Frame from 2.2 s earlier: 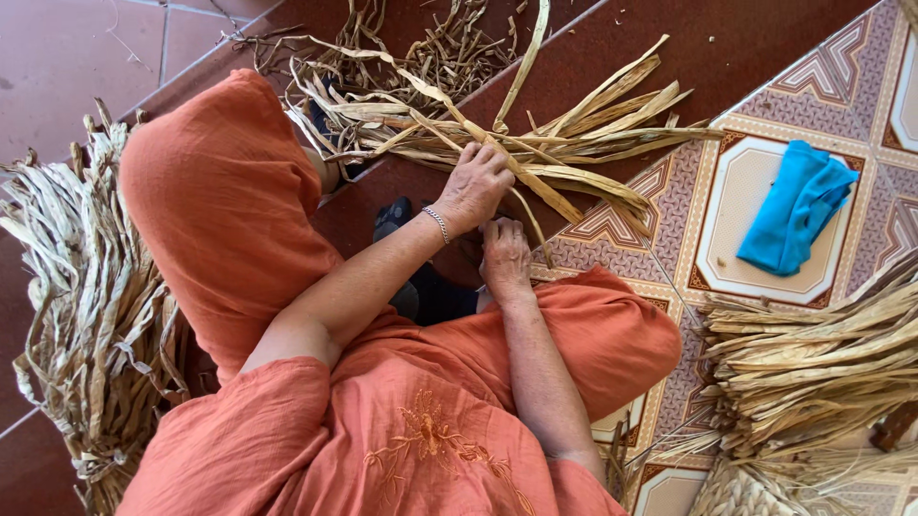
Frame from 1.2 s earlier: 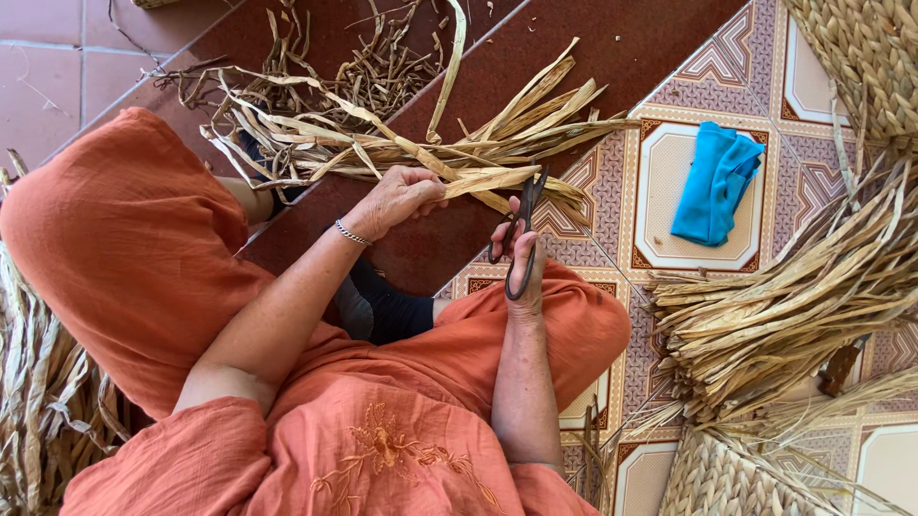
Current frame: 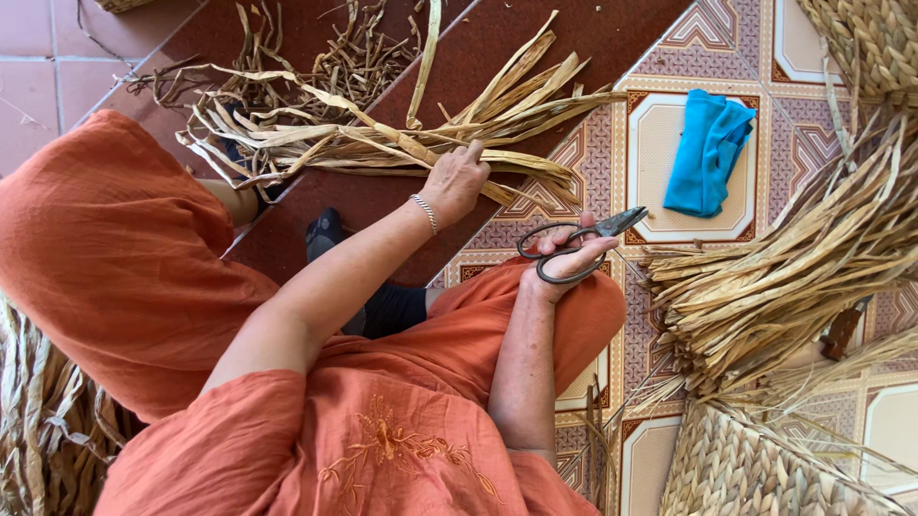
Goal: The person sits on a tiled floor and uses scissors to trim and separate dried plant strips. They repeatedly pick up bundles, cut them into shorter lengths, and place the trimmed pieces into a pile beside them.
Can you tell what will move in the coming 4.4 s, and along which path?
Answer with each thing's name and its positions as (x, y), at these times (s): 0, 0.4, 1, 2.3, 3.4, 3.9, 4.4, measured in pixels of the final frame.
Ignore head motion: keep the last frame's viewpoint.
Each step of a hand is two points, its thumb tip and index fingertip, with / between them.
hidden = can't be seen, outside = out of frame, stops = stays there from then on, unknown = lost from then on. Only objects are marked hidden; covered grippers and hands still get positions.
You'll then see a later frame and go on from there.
black metal scissors: (585, 235) (559, 215) (517, 207) (516, 199) (546, 197) (491, 193) (520, 204)
small bunch of dried plant strips: (466, 155) (466, 159) (469, 162) (391, 62) (452, 137) (499, 86) (480, 156)
left hand: (475, 180)/(477, 176) (474, 170)/(469, 160) (474, 178)/(472, 177) (409, 68)/(408, 71) (460, 151)/(463, 156) (506, 110)/(513, 112) (483, 172)/(479, 180)
right hand: (618, 243)/(583, 214) (579, 219)/(549, 195) (520, 207)/(505, 192) (518, 196)/(496, 198) (522, 191)/(530, 188) (470, 204)/(484, 181) (530, 200)/(511, 182)

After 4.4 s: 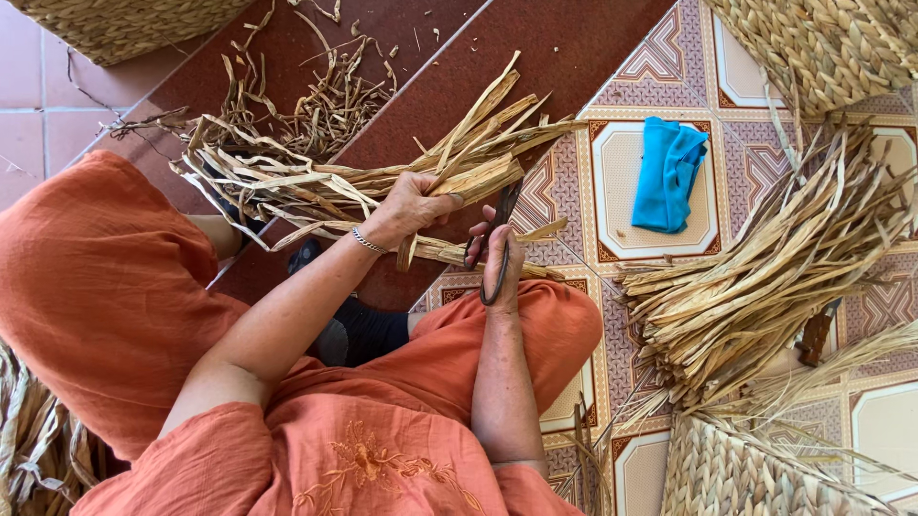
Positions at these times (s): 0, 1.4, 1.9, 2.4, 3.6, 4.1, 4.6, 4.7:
black metal scissors: (498, 229) (542, 246) (600, 284) (582, 251) (526, 234) (527, 235) (433, 216) (427, 209)
small bunch of dried plant strips: (456, 186) (382, 99) (473, 224) (472, 186) (464, 202) (463, 203) (489, 57) (468, 26)
left hand: (460, 201)/(457, 208) (403, 104)/(413, 100) (463, 216)/(456, 217) (477, 201)/(469, 202) (464, 224)/(458, 230) (460, 227)/(456, 228) (479, 86)/(479, 82) (485, 46)/(485, 35)
right hand: (506, 226)/(488, 209) (580, 244)/(533, 229) (643, 300)/(611, 262) (608, 255)/(571, 234) (528, 228)/(507, 230) (539, 232)/(509, 232) (425, 240)/(444, 211) (424, 238)/(441, 203)

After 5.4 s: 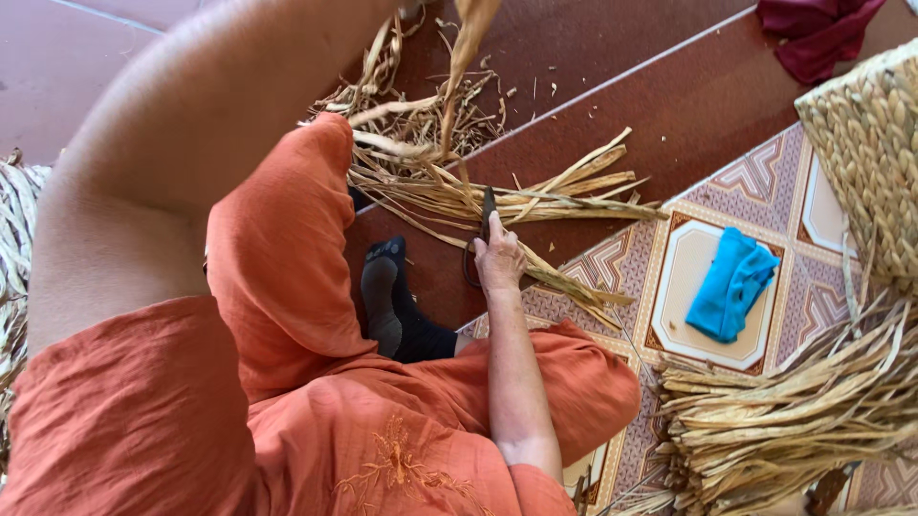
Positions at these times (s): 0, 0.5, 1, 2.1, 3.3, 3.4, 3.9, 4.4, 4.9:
small bunch of dried plant strips: (462, 57) outside outside hidden (652, 107) (649, 115) (654, 88) (728, 92) (708, 97)
left hand: (597, 35)/(577, 48) (571, 39)/(552, 51) outside unknown
right hand: (473, 239)/(494, 207) (484, 230)/(503, 196) (491, 229)/(510, 197) (493, 235)/(510, 213) (852, 93)/(874, 31) outside (714, 128)/(736, 61) outside outside

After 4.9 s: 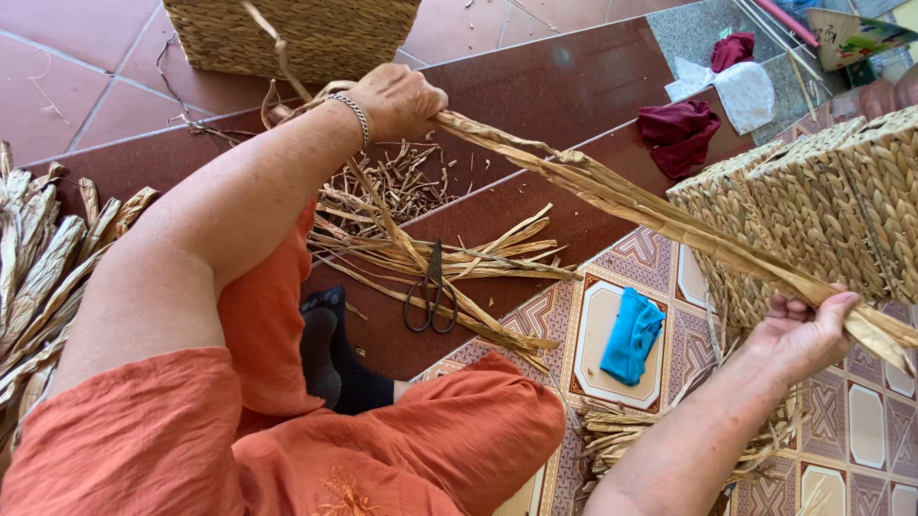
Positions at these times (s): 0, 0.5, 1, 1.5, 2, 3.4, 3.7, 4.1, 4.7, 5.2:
black metal scissors: (432, 287) (432, 287) (432, 287) (432, 287) (432, 287) (426, 302) (430, 302) (429, 276) (412, 201) (467, 229)
small bunch of dried plant strips: (602, 186) (590, 241) (550, 266) (474, 266) (449, 303) (261, 247) (248, 246) (254, 262) (266, 249) (266, 245)
left hand: (439, 124)/(415, 120) (402, 191)/(434, 133) (485, 200)/(506, 216) (396, 153)/(406, 160) (401, 131)/(409, 136) (304, 125)/(288, 124) (283, 131)/(286, 133) (283, 136)/(279, 142) (288, 131)/(295, 140) (243, 89)/(247, 96)
right hand: (856, 291)/(837, 290) (742, 329)/(726, 322) (697, 377)/(687, 367) (627, 421)/(614, 412) (599, 419)/(589, 407) (424, 320)/(443, 307) (431, 328)/(449, 307) (426, 286)/(434, 257) (397, 195)/(411, 188) (464, 226)/(472, 230)

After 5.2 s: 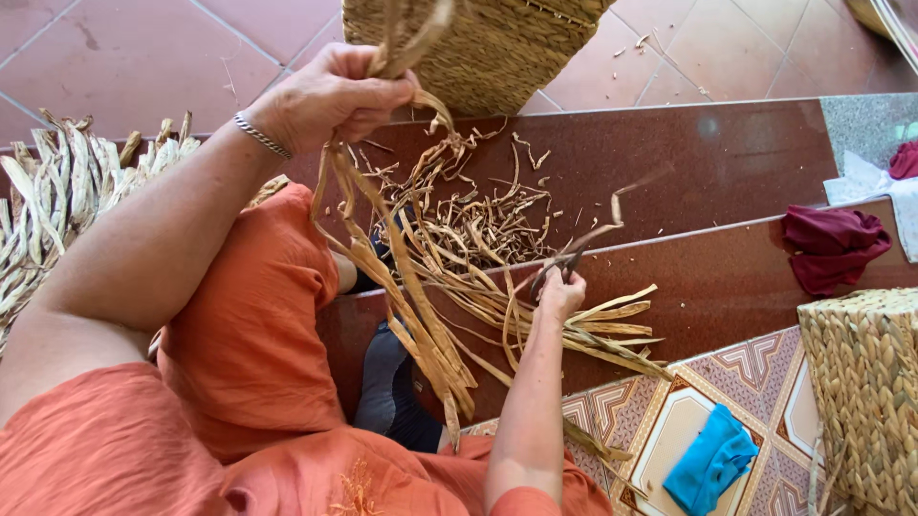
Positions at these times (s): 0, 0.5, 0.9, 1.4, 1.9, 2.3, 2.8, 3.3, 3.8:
black metal scissors: (562, 264) (510, 256) (477, 210) (534, 220) (517, 220) (540, 229) (512, 229) stops
small bunch of dried plant strips: (373, 229) (372, 229) (369, 230) (386, 224) (396, 224) (397, 223) (404, 233) (410, 233) (414, 232)
left hand: (400, 79)/(401, 86) (409, 105)/(420, 107) (419, 130)/(428, 136) (447, 126)/(447, 135) (452, 166)/(443, 176) (461, 168)/(450, 174) (474, 188)/(468, 179) (479, 171)/(501, 153) (493, 178)/(508, 156)
right hand: (557, 259)/(564, 265) (541, 261)/(487, 233) (507, 210)/(451, 196) (549, 232)/(517, 196) (543, 233)/(493, 202) (542, 238)/(515, 216) (504, 232)/(502, 209) (508, 236)/(511, 204) (506, 230)/(504, 210)

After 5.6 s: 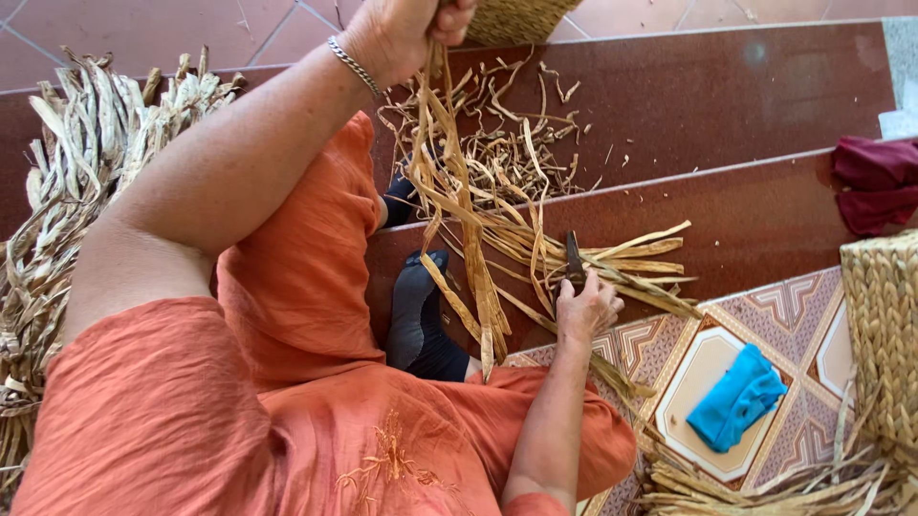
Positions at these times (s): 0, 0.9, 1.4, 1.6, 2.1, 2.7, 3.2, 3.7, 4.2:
black metal scissors: (571, 269) (585, 297) stops
small bunch of dried plant strips: (448, 179) (549, 160) (624, 177) (629, 185) (629, 191) (592, 209) (621, 204) (632, 198) (708, 203)
left hand: outside outside (645, 56)/(645, 70) (642, 39)/(628, 45) (639, 32)/(628, 32) outside (637, 150)/(633, 147) (657, 86)/(657, 102) (643, 253)/(648, 243)
right hand: (565, 278)/(589, 264) (547, 155)/(526, 135) (640, 182)/(596, 174) (633, 182)/(607, 180) (619, 184)/(606, 168) (584, 204)/(566, 188) (612, 194)/(599, 193) (644, 175)/(626, 163) (851, 168)/(838, 142)

